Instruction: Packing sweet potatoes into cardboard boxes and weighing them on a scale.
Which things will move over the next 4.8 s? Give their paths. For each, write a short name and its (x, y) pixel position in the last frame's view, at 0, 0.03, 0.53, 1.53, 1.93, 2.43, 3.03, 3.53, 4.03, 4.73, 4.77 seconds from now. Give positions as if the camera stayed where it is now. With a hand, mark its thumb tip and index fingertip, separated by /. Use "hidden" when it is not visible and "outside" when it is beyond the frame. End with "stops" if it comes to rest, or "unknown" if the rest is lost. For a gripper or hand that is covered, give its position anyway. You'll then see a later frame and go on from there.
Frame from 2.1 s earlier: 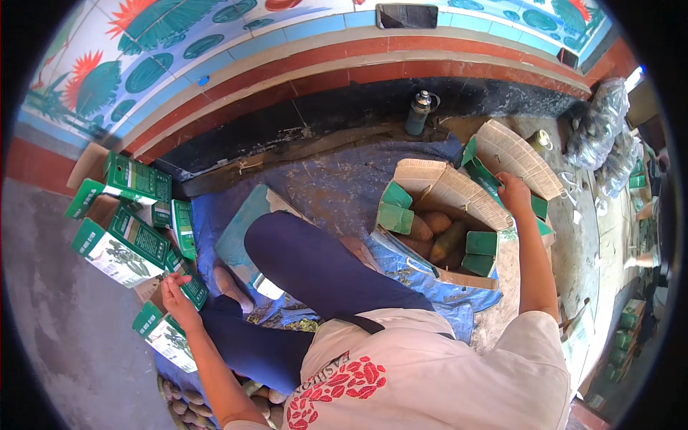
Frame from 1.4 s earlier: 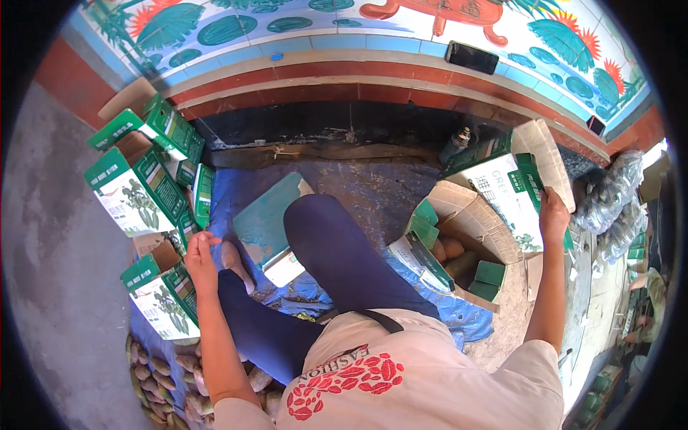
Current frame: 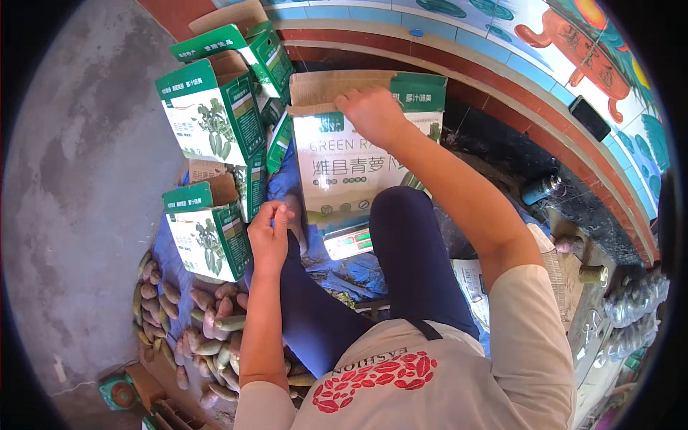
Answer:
empty green and white cardboard box: (365, 150) (364, 149) (340, 157) (347, 156) (348, 155) (348, 154) (346, 156) (345, 158) (346, 159) (338, 151) (338, 151)
green cardboard box filled with sweet potatoes: (543, 274) (543, 274) (543, 274) (543, 274) (543, 274) (543, 274) (522, 286) (533, 316) (539, 378) (562, 387) (562, 387)
left hand: (284, 205)/(286, 208) (284, 204)/(287, 207) (294, 210)/(275, 196) (289, 217)/(284, 202) (287, 215)/(284, 202) (283, 210)/(280, 200) (279, 210)/(275, 203) (283, 207)/(279, 199) stops
right hand: (357, 115)/(352, 110) (353, 114)/(349, 109) (329, 182)/(329, 177) (365, 197)/(362, 191) (473, 169)/(477, 162) (435, 224)/(439, 218) (457, 258)/(464, 250) (474, 287)/(482, 281) (492, 345)/(496, 340) outside outside

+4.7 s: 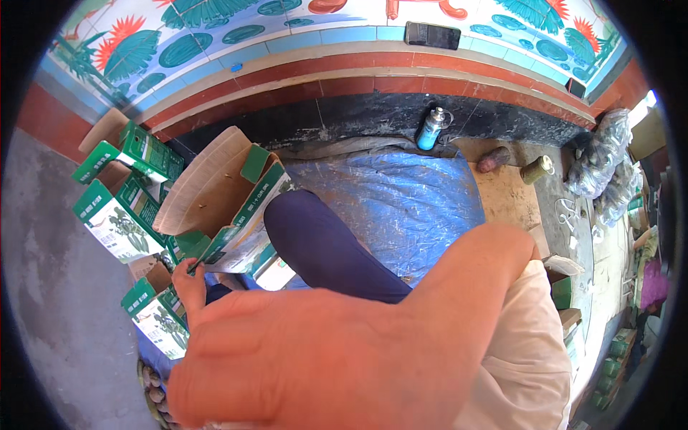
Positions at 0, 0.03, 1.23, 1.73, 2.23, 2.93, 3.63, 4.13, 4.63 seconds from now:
blue metal thermos: (431, 130) (431, 130) (431, 130) (426, 140) (319, 151) (236, 310) (239, 325) (243, 328) (242, 365)
steel thermos lid: (439, 116) (439, 116) (439, 116) (434, 127) (351, 111) (210, 309) (213, 324) (227, 317) (227, 371)
left hand: (198, 271)/(193, 267) (200, 267)/(195, 263) (204, 276)/(191, 261) (207, 272)/(191, 259) (296, 253)/(256, 214) (292, 297)/(237, 280) (301, 309)/(242, 287) (301, 312)/(239, 289) (311, 355)/(260, 298)
right hand: outside outside (458, 129)/(468, 118) (439, 122)/(437, 125) (398, 78)/(403, 99) (249, 334)/(193, 278) (249, 332)/(166, 275) (261, 326)/(179, 282) (290, 369)/(174, 347)

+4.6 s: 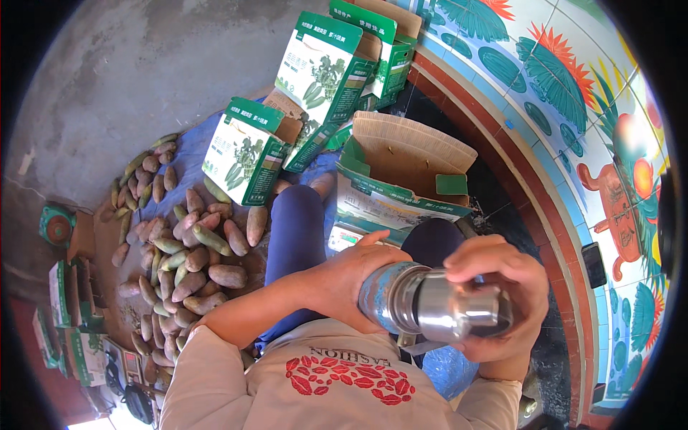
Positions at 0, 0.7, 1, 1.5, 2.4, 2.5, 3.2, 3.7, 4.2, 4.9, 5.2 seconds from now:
blue metal thermos: (392, 297) (386, 314) (400, 313) (436, 333) (453, 376) (475, 361) (495, 362) (469, 331) (453, 314) (403, 251) (402, 252)
steel thermos lid: (460, 309) (526, 322) (531, 329) (545, 337) (550, 355) (558, 366) (553, 359) (551, 373) (547, 377) (452, 255) (444, 251)
left hand: (381, 332)/(415, 267) (402, 298)/(415, 266) (417, 293)/(435, 290) (435, 269)/(485, 336) (445, 292)/(481, 365) (456, 277)/(501, 358) (485, 261)/(531, 354) unknown
right hand: (452, 343)/(492, 266) (552, 317)/(590, 262) (555, 324)/(592, 277) (562, 328)/(595, 287) (560, 368)/(599, 312) (559, 378)/(600, 324) (584, 328)/(586, 278) (594, 368)/(590, 336) (599, 365)/(599, 338) (459, 285)/(466, 227) (444, 283)/(451, 220)

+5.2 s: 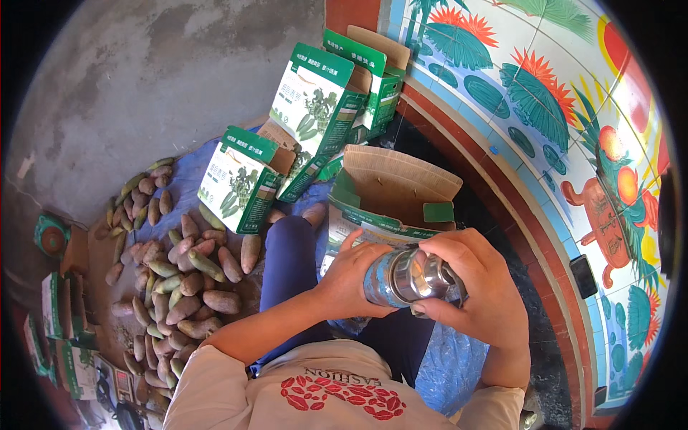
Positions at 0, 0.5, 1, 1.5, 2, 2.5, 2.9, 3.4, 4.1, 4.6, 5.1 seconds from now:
blue metal thermos: (390, 277) (392, 277) (395, 277) (394, 278) (383, 274) (431, 260) (518, 299) (512, 328) (502, 327) (505, 327) (509, 310)
steel thermos lid: (427, 275) (423, 270) (428, 268) (421, 269) (414, 274) (473, 260) (534, 295) (525, 327) (515, 329) (519, 326) (523, 317)
left hand: (391, 309)/(394, 250) (395, 307)/(394, 251) (396, 307)/(396, 251) (396, 307)/(396, 255) (378, 305)/(381, 260) (415, 290)/(412, 235) (423, 244)/(432, 204) (333, 188)/(332, 165) (320, 183)/(321, 161) (292, 193)/(292, 170) (253, 244)/(247, 229)
right hand: (429, 304)/(432, 248) (420, 294)/(428, 226) (422, 296)/(436, 223) (417, 293)/(433, 235) (404, 295)/(423, 252) (478, 282)/(482, 276) (554, 299)/(544, 306) (536, 326)/(530, 326) (526, 330)/(521, 330) (528, 327)/(528, 331) (451, 248)/(453, 233)

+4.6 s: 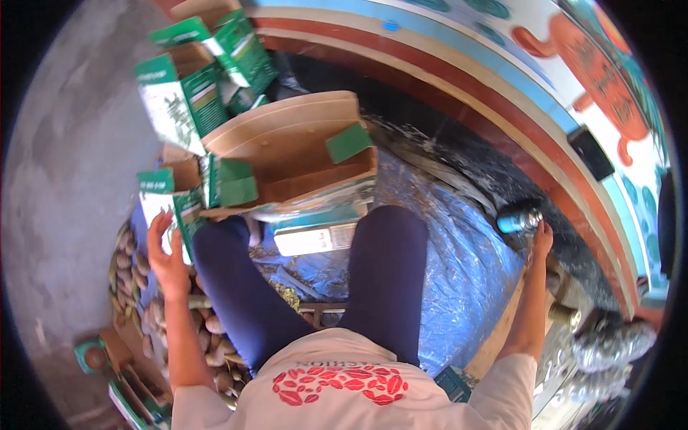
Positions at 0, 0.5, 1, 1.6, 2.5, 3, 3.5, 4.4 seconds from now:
empty green and white cardboard box: (296, 161) (295, 167) (298, 156) (302, 171) (290, 172) (275, 174) (275, 174) (260, 170)
blue metal thermos: (517, 223) (509, 234) stops
large brown sweet potato: (213, 358) (213, 358) (213, 358) (211, 354) (202, 325) (149, 223) (236, 178) hidden
left hand: (178, 232)/(165, 213) (200, 277)/(188, 267) (254, 326)/(243, 321) (250, 353)/(235, 343) (206, 332)/(197, 335) (137, 240)/(141, 222) (265, 216)/(241, 177) (265, 209)/(264, 209)
right hand: (543, 220)/(545, 223) (362, 204)/(354, 182) (312, 196)/(302, 182) (322, 196)/(320, 188) (306, 212)/(305, 202) (268, 218)/(243, 163) (304, 185)/(302, 137) (286, 215)/(292, 201)

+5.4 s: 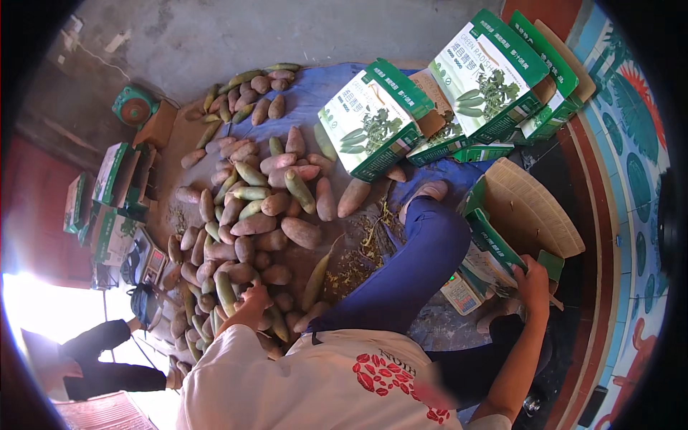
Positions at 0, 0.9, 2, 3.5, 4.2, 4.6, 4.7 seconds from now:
reddish brown sweet potato: (282, 301) (277, 308) (511, 239) hidden hidden hidden hidden
thin green sweet potato with long root: (315, 281) (315, 281) hidden (314, 290) (319, 290) (338, 262) (351, 233)
left hand: (274, 303)/(266, 291) (271, 322)/(271, 303) (515, 235)/(513, 220) (325, 279)/(325, 266) (332, 281)/(329, 279) (336, 241)/(337, 250) (341, 209)/(350, 222)
right hand: (517, 268)/(520, 261) (512, 269)/(517, 263) (504, 269)/(506, 268) (513, 276)/(515, 271) (513, 274)/(516, 269) (507, 272)/(510, 270) (506, 270)/(508, 269)

